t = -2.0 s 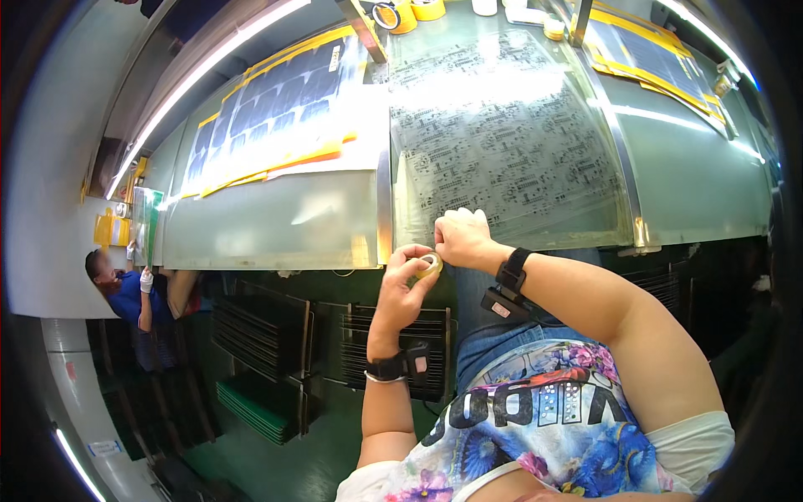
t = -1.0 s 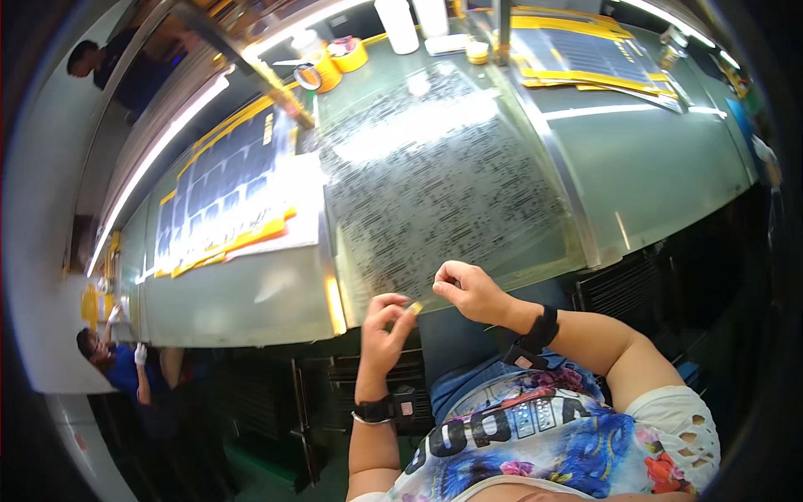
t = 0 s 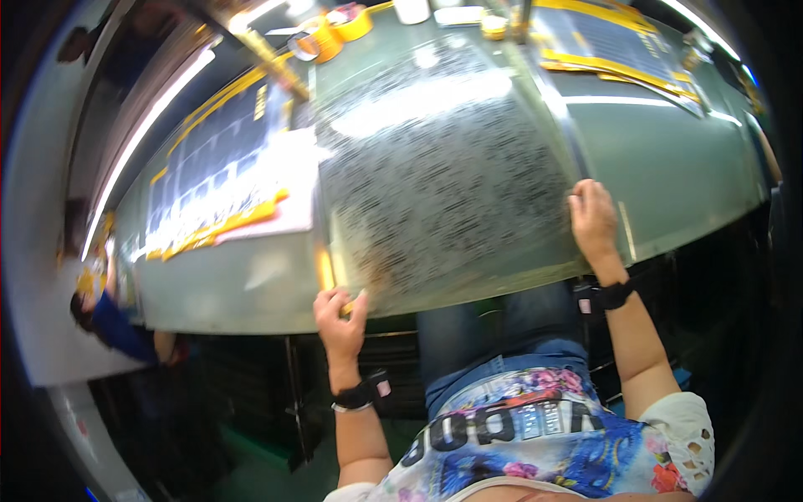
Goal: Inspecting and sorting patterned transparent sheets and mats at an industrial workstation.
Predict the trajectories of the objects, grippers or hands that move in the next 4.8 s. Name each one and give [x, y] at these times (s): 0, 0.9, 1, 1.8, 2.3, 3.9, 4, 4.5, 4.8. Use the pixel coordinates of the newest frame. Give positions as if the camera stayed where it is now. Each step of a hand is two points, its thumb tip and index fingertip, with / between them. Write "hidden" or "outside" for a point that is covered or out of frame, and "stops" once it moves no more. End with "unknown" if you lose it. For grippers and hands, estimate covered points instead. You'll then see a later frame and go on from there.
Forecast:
small yellowish tape roll: [348, 307] [362, 305] [361, 305] [360, 305] [386, 310] [289, 291] [218, 309] [370, 206] [209, 318]
transparent film with circuit print: [445, 176] [445, 176] [445, 176] [445, 176] [445, 176] [436, 151] [464, 146] [678, 241] [350, 163]
left hand: [362, 298]/[349, 305] [371, 293]/[359, 300] [371, 293]/[359, 299] [375, 305]/[367, 298] [392, 311]/[387, 308] [320, 296]/[300, 287] [284, 304]/[225, 294] [448, 249]/[373, 158] [229, 302]/[223, 278]
right hand: [574, 196]/[580, 194] [572, 198]/[576, 195] [556, 205]/[562, 200] [384, 280]/[387, 270] [429, 307]/[412, 272] [563, 138]/[560, 141] [644, 141]/[640, 146] unknown

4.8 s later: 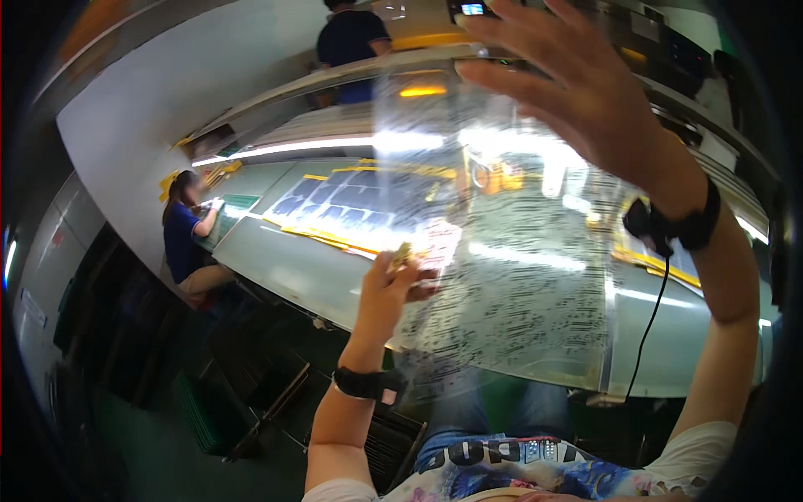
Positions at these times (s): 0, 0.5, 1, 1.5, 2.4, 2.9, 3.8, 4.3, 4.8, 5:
small yellowish tape roll: [400, 260] [317, 280] [341, 257] [465, 249] [477, 240] stops
transparent film with circuit print: [496, 251] [367, 259] [365, 251] [356, 259] stops
glossy blue-green panel: hidden hidden hidden hidden [360, 431] [343, 431] [324, 322] [474, 288] [514, 251] [516, 240]
left hand: [413, 264]/[411, 253] [325, 277]/[324, 279] [348, 259]/[343, 256] [479, 260]/[467, 249] [381, 434]/[379, 441] [350, 440]/[353, 446] [286, 401]/[287, 400] [377, 340]/[380, 342] [429, 294]/[433, 297] [445, 264]/[453, 255]
right hand: [529, 88]/[477, 70] [578, 287]/[568, 259] [551, 331]/[542, 312] [577, 379]/[570, 364] [552, 368]/[558, 362] [554, 371]/[558, 365] [564, 343]/[562, 328] [570, 301]/[557, 311] [612, 284]/[594, 279] [615, 283]/[600, 275]

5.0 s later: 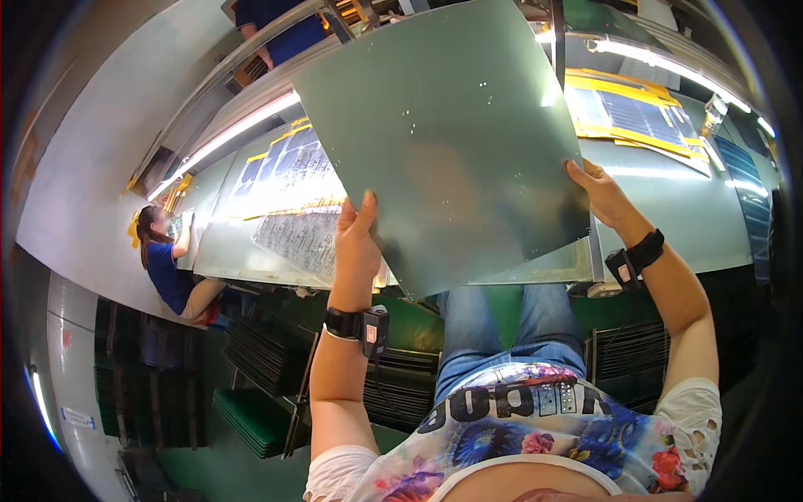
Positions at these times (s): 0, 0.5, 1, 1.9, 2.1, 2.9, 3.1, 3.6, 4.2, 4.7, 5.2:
glossy blue-green panel: [445, 144] [489, 210] [483, 217] stops
transparent film with black stripes: hidden [606, 13] [606, 13] [683, 194] [639, 233] [639, 219] [640, 216] [662, 197] [593, 215] [484, 223] [480, 220]
blue panel with faint stripes: hidden [606, 13] [606, 13] [683, 194] [639, 233] [645, 219] stops
left hand: [366, 194]/[375, 182] [481, 279]/[494, 261] [471, 301]/[473, 279] [547, 222]/[553, 184] [606, 246]/[610, 207] [611, 256]/[612, 233] [609, 238]/[608, 217] [628, 269]/[624, 228] [502, 193]/[530, 203] [405, 274]/[398, 261] [398, 287]/[389, 274]
right hand: [571, 163]/[556, 158] [704, 212]/[694, 213] [599, 41]/[599, 18] [740, 274]/[732, 270] [680, 293]/[668, 306] [612, 303]/[614, 294] [638, 276]/[636, 276] [719, 234]/[714, 237] [673, 279]/[682, 259] [574, 267]/[574, 270] [570, 276]/[577, 276]

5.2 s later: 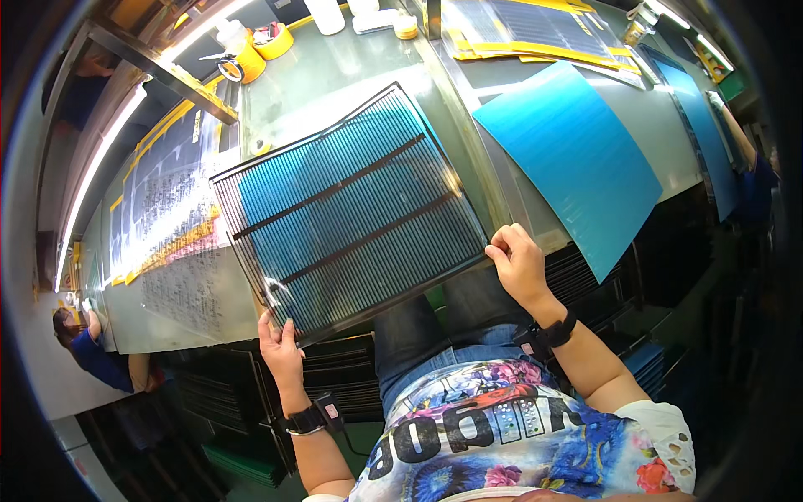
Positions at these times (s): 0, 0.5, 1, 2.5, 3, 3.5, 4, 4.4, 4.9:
glossy blue-green panel: [351, 220] [351, 220] [351, 220] [351, 220] [351, 220] [351, 220] [351, 220] [376, 246] [496, 82]
transparent film with black stripes: [351, 213] [345, 215] [344, 213] [350, 224] [364, 234] [364, 234] [364, 234] [376, 244] [487, 84]
left hand: [289, 321]/[274, 308] [285, 316]/[266, 302] [292, 321]/[290, 331] [287, 338]/[272, 338] [274, 205]/[246, 194] [281, 220]/[249, 209] [279, 218]/[252, 206] [376, 285]/[363, 246] [281, 328]/[285, 321]
right hand: [491, 248]/[500, 247] [489, 248]/[499, 247] [498, 243]/[509, 244] [422, 139]/[411, 109] [430, 142]/[416, 111] [436, 144]/[421, 110] [519, 340]/[504, 309] [486, 300]/[479, 293] [615, 231]/[605, 194]

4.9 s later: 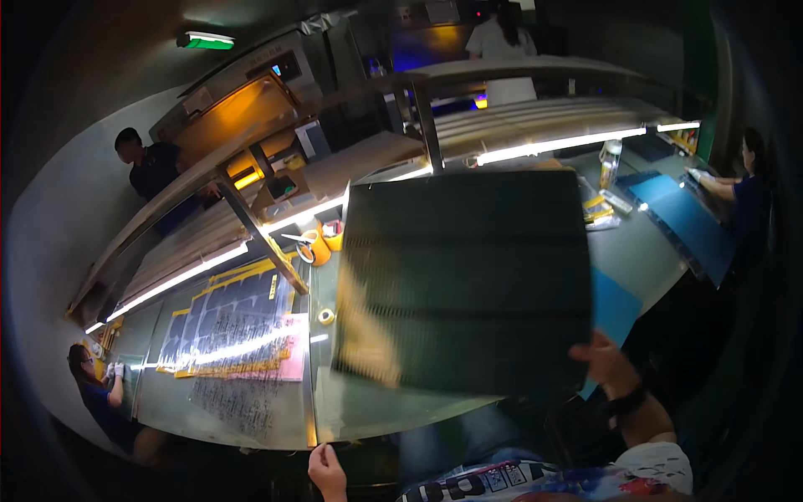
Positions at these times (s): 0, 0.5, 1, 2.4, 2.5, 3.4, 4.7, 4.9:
glossy blue-green panel: [464, 282] [489, 6] [484, 71] hidden hidden hidden hidden hidden
transparent film with black stripes: [464, 282] [489, 6] [484, 71] hidden hidden hidden hidden hidden
blue panel with faint stripes: [611, 314] [611, 314] [611, 314] outside outside outside outside outside
left hand: [321, 449]/[324, 447] [372, 425]/[367, 417] [382, 432]/[378, 425] outside outside outside outside outside
right hand: [570, 350]/[562, 328] [571, 68]/[563, 54] [576, 129]/[570, 106] [467, 405]/[457, 396] [478, 396]/[470, 388] [547, 353]/[539, 336] [555, 343]/[545, 329] [555, 344]/[547, 329]

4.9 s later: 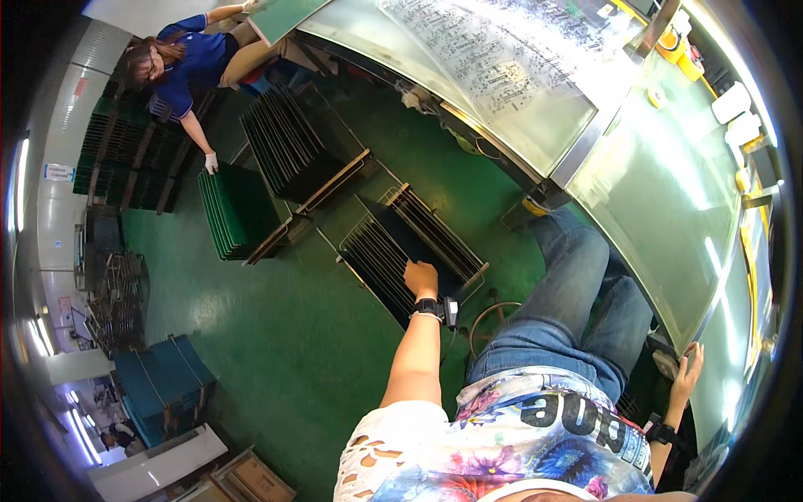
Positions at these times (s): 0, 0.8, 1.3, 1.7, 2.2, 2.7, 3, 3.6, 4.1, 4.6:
blue panel with faint stripes: [409, 243] [429, 245] hidden hidden hidden hidden hidden hidden hidden hidden
plain glossy blue panel: hidden hidden hidden hidden hidden hidden [566, 440] [563, 441] outside hidden
left hand: [419, 260]/[412, 260] [434, 235]/[414, 253] [508, 193]/[506, 201] [523, 173]/[517, 181] [512, 180]/[505, 187] [582, 195]/[562, 198] [603, 215]/[577, 215] [641, 219]/[611, 215] [629, 232]/[613, 240] [601, 235]/[595, 251]

